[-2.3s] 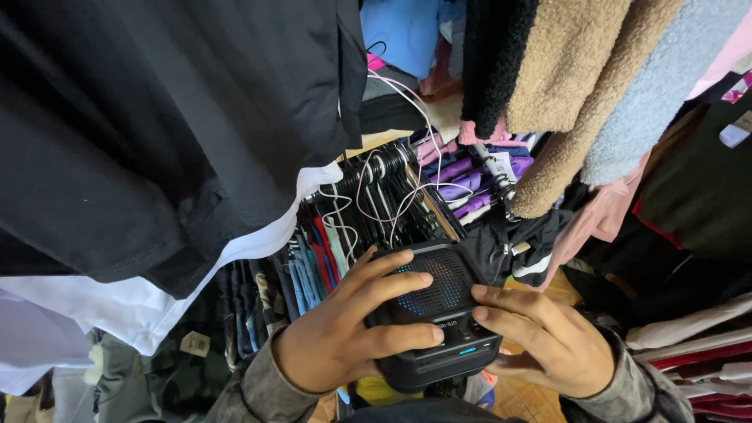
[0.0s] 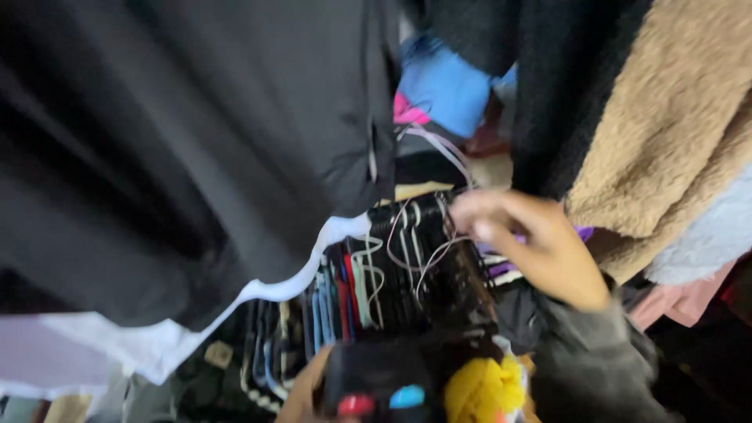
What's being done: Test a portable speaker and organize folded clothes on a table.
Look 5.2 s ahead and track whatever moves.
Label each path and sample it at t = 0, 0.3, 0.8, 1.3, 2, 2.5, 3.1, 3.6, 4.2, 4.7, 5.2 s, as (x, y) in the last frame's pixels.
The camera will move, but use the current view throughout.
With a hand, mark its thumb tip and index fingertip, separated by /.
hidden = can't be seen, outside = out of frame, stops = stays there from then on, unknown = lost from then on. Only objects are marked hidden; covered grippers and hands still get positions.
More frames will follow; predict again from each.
black portable speaker with four lights: (394, 382) (412, 401) (413, 421) outside outside (398, 377) (358, 312) (353, 268) (376, 276) (434, 206) (396, 123)
black charging cable: (418, 110) (418, 110) (418, 110) (418, 110) (418, 110) (418, 110) (418, 110) (418, 110) (425, 107) (431, 115) (457, 80)
left hand: (351, 421)/(365, 348) (384, 406)/(396, 333) outside/(394, 348) outside/(360, 390) outside/(383, 416) outside/(387, 335) (369, 371)/(352, 309) (374, 328)/(366, 290) (383, 329)/(355, 261) (430, 251)/(401, 173) (391, 171)/(378, 106)
right hand: (474, 228)/(460, 209) (502, 416)/(486, 347) outside/(467, 395) outside/(419, 415) outside (462, 337)/(446, 275) (416, 220)/(415, 210) (365, 338)/(389, 305) (416, 132)/(417, 132) (440, 97)/(444, 108) (453, 86)/(444, 84)

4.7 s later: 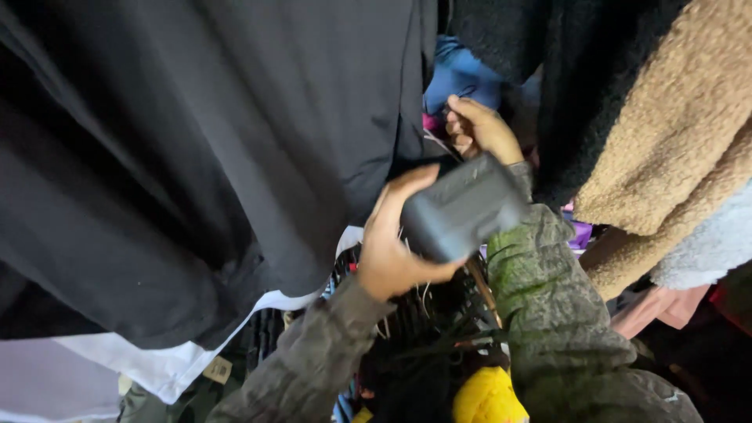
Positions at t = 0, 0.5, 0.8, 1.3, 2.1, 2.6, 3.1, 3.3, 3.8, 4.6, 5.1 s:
black portable speaker with four lights: (462, 209) (415, 125) (417, 121) (422, 144) (424, 151) (426, 157) (425, 167) (425, 168) (426, 195) (431, 204) (431, 200)
black charging cable: (444, 118) (475, 82) (472, 80) (481, 78) (467, 55) (470, 65) (468, 85) (468, 87) (462, 108) stops
left hand: (455, 254)/(429, 175) (408, 173)/(399, 107) (408, 170)/(400, 104) (416, 180)/(407, 115) (418, 170)/(407, 121) (419, 182)/(407, 122) (423, 207)/(411, 136) (422, 209)/(411, 137) (425, 229)/(411, 162) (430, 239)/(416, 174) (428, 239)/(417, 181)
right hand: (454, 99)/(457, 110) (470, 88)/(460, 86) (456, 88)/(451, 83) (454, 98)/(453, 99) (450, 102)/(450, 87) (450, 111)/(452, 96) (459, 133)/(455, 123) (459, 133)/(453, 124) (459, 166)/(454, 154) (463, 174)/(459, 163) (438, 198)/(463, 148)

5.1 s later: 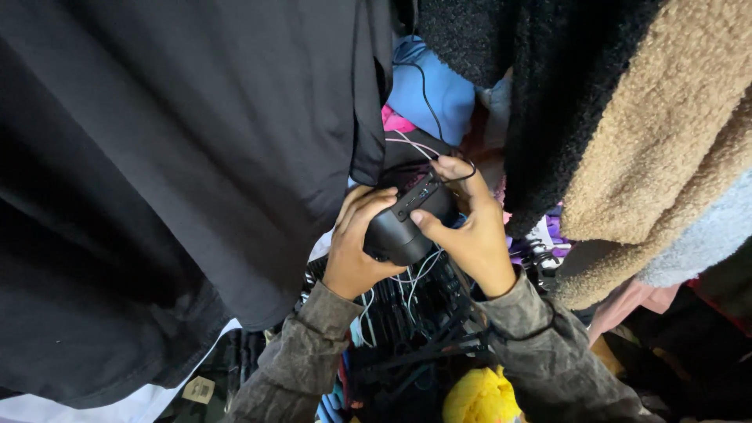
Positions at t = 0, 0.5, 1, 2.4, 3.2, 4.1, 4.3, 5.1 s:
left hand: (409, 258)/(392, 200) (409, 254)/(393, 201) (403, 252)/(399, 198) (415, 251)/(382, 190) stops
right hand: (416, 216)/(439, 162) (413, 218)/(437, 165) (396, 261)/(451, 146) stops

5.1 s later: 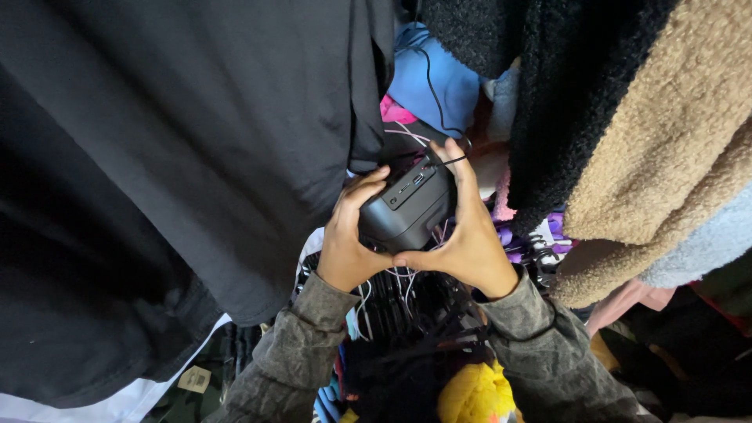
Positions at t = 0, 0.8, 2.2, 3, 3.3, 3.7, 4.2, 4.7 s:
black portable speaker with four lights: (407, 203) (407, 205) (404, 208) (419, 248) (422, 247) (427, 248) (426, 255) (423, 272)
left hand: (413, 248)/(381, 185) (416, 251)/(380, 186) (410, 253)/(378, 188) (417, 289)/(396, 218) (419, 291)/(403, 216) (422, 287)/(401, 215) (425, 285)/(403, 218) (420, 293)/(404, 234)
right hand: (394, 262)/(454, 140) (393, 262)/(453, 140) (391, 268)/(449, 145) (446, 276)/(459, 206) (469, 261)/(453, 212) (475, 253)/(450, 249) (480, 250)/(448, 241) (475, 260)/(447, 248)

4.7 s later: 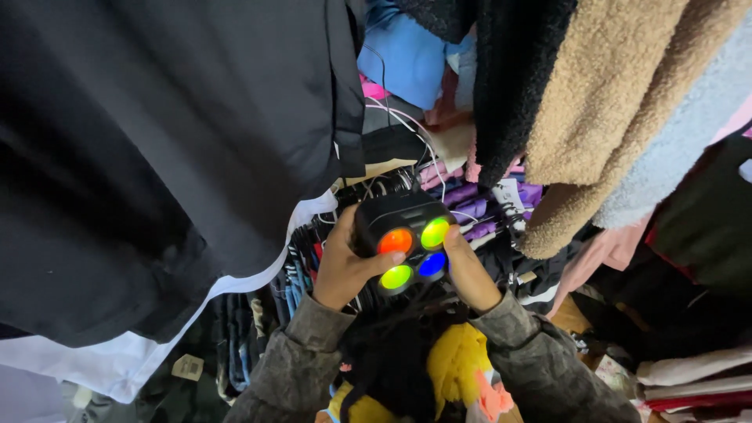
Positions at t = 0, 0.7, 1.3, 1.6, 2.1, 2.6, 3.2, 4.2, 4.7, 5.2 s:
black portable speaker with four lights: (405, 241) (392, 259) (384, 267) (385, 268) (386, 266) (395, 255) (400, 238) (403, 236) (410, 233) (412, 218)
left hand: (402, 256)/(385, 204) (381, 275)/(371, 219) (371, 282)/(363, 230) (370, 282)/(365, 229) (374, 282)/(368, 232) (390, 268)/(378, 220) (397, 250)/(381, 201) (398, 270)/(375, 200) (404, 279)/(374, 215) (404, 250)/(382, 187)
right hand: (454, 227)/(428, 221) (445, 240)/(418, 230) (441, 250)/(410, 240) (442, 253)/(415, 240) (445, 250)/(411, 240) (450, 236)/(413, 227) (453, 218)/(415, 215) (457, 234)/(429, 211) (465, 244)/(435, 189) (468, 216)/(436, 186)

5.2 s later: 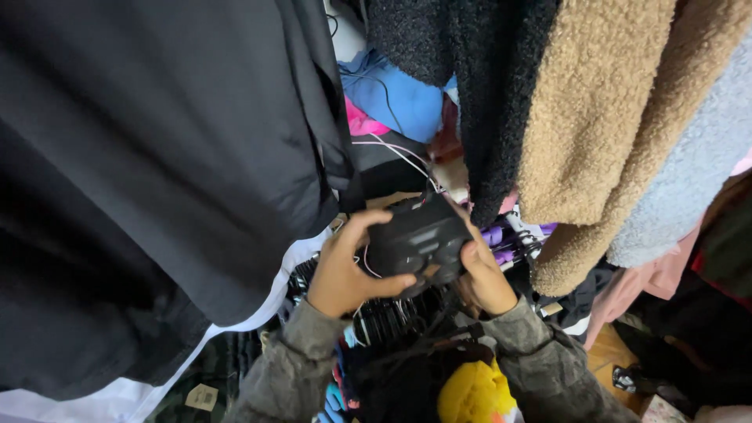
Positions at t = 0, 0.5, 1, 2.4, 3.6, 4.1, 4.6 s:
black portable speaker with four lights: (417, 243) (382, 97) (366, 91) hidden hidden hidden hidden
left hand: (409, 276)/(386, 213) (305, 135)/(311, 127) (336, 159)/(348, 145) unknown
right hand: (473, 240)/(443, 209) (407, 91)/(432, 71) (368, 115)/(403, 84) unknown

